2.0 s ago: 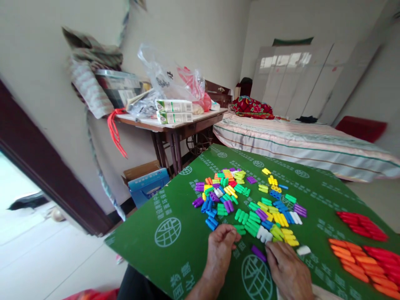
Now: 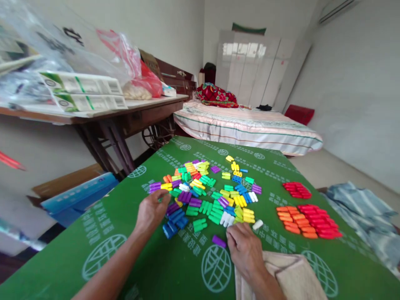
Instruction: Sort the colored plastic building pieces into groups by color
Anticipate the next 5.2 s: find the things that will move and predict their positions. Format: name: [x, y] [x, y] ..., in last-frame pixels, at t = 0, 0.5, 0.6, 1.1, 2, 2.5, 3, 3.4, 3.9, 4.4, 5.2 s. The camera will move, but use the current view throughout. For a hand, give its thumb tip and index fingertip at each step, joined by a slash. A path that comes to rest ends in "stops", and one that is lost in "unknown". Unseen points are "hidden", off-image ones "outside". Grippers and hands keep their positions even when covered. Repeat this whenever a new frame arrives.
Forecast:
purple building piece: [257, 189] [257, 189] [257, 189] [256, 189] [274, 191] [273, 187] [279, 189] stops
left hand: [169, 195]/[169, 194] [150, 181]/[146, 180] [152, 181]/[146, 180] [160, 180]/[155, 179] [162, 178]/[157, 180] stops
right hand: [233, 233]/[229, 240] [236, 229]/[230, 235] [240, 226]/[233, 230] [260, 193]/[252, 186] [275, 185]/[279, 190] [274, 192]/[273, 190] unknown

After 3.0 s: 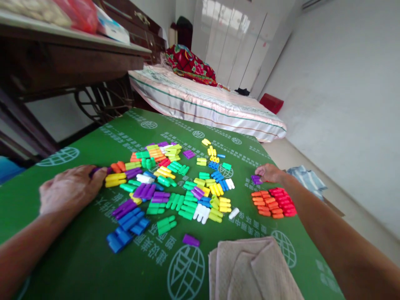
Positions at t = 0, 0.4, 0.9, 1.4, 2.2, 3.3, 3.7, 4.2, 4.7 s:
purple building piece: [198, 193] [198, 193] [198, 193] [198, 193] [196, 190] [248, 184] [247, 182] [250, 180] [255, 182]

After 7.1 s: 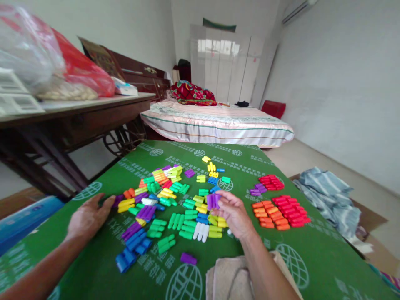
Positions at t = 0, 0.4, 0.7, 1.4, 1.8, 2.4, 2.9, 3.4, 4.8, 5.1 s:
purple building piece: [213, 202] [214, 197] [223, 187] [242, 170] [251, 176] [252, 177] [254, 178] stops
purple building piece: [146, 213] [146, 213] [146, 213] [146, 213] [146, 213] [146, 213] [146, 213] hidden [168, 203] [217, 186]
left hand: [110, 196]/[101, 196] [209, 199]/[206, 197] [226, 188]/[225, 189] [242, 173]/[241, 171] [249, 179]/[248, 176] [251, 179]/[254, 179] [254, 180]/[255, 178] [207, 183]/[208, 183] [168, 209]/[169, 199] [217, 192]/[216, 187]
right hand: [218, 202]/[216, 194] [220, 198]/[217, 191] [230, 187]/[225, 186] [229, 184]/[225, 191] [243, 180]/[236, 185] [240, 180]/[233, 185] [241, 182]/[234, 185] [240, 187]/[234, 189] [235, 191]/[229, 193] [237, 188]/[231, 190]

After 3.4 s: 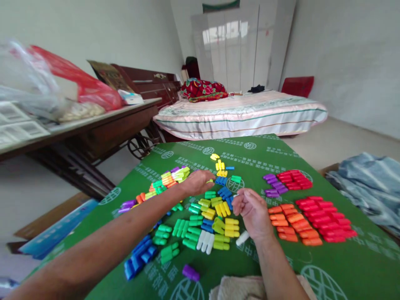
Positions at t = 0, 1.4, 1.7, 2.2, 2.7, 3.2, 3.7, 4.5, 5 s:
purple building piece: hidden [171, 209] [221, 189] [256, 179] [261, 179] [262, 179] [260, 183] stops
purple building piece: [196, 172] [196, 172] [196, 172] [196, 172] [196, 172] [196, 172] [196, 172] [197, 174] [208, 168]
left hand: [212, 184]/[214, 184] [170, 216]/[173, 204] [222, 196]/[223, 189] [257, 186]/[256, 180] [260, 185]/[261, 182] [263, 186]/[263, 182] [239, 184]/[239, 179] [196, 179]/[197, 175] [210, 173]/[208, 171]
right hand: [245, 192]/[239, 194] [239, 197]/[233, 198] [241, 194]/[235, 195] [242, 191]/[235, 194] [241, 190]/[234, 193] [240, 190]/[233, 193] [236, 195]/[230, 197] [229, 202]/[224, 205] [225, 201]/[220, 206]

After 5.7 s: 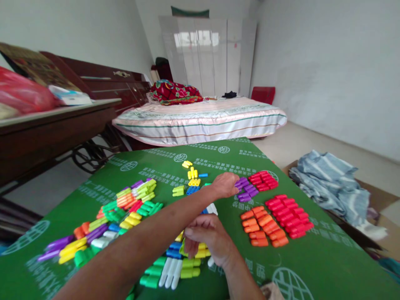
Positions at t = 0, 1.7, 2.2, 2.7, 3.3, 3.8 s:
purple building piece: [238, 184] [230, 189] stops
purple building piece: [137, 184] hidden [139, 187] [189, 197] [247, 182] [250, 182]
left hand: [237, 190]/[237, 189] [145, 187]/[143, 185] [148, 179]/[145, 180] [189, 196]/[192, 191] [244, 182]/[251, 183] [246, 182]/[249, 183]
right hand: [185, 231]/[184, 239] [183, 242]/[182, 251] [181, 243]/[182, 252] [183, 234]/[183, 240] [182, 237]/[182, 243] [183, 232]/[186, 242]

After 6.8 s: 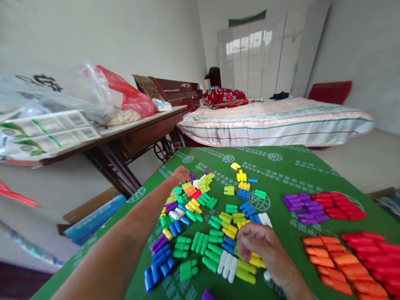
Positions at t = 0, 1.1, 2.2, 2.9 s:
purple building piece: hidden [326, 209] [316, 207] [316, 207]
right hand: [241, 238]/[238, 244] [244, 232]/[242, 233] [243, 232]/[240, 236] [244, 243]/[240, 247]

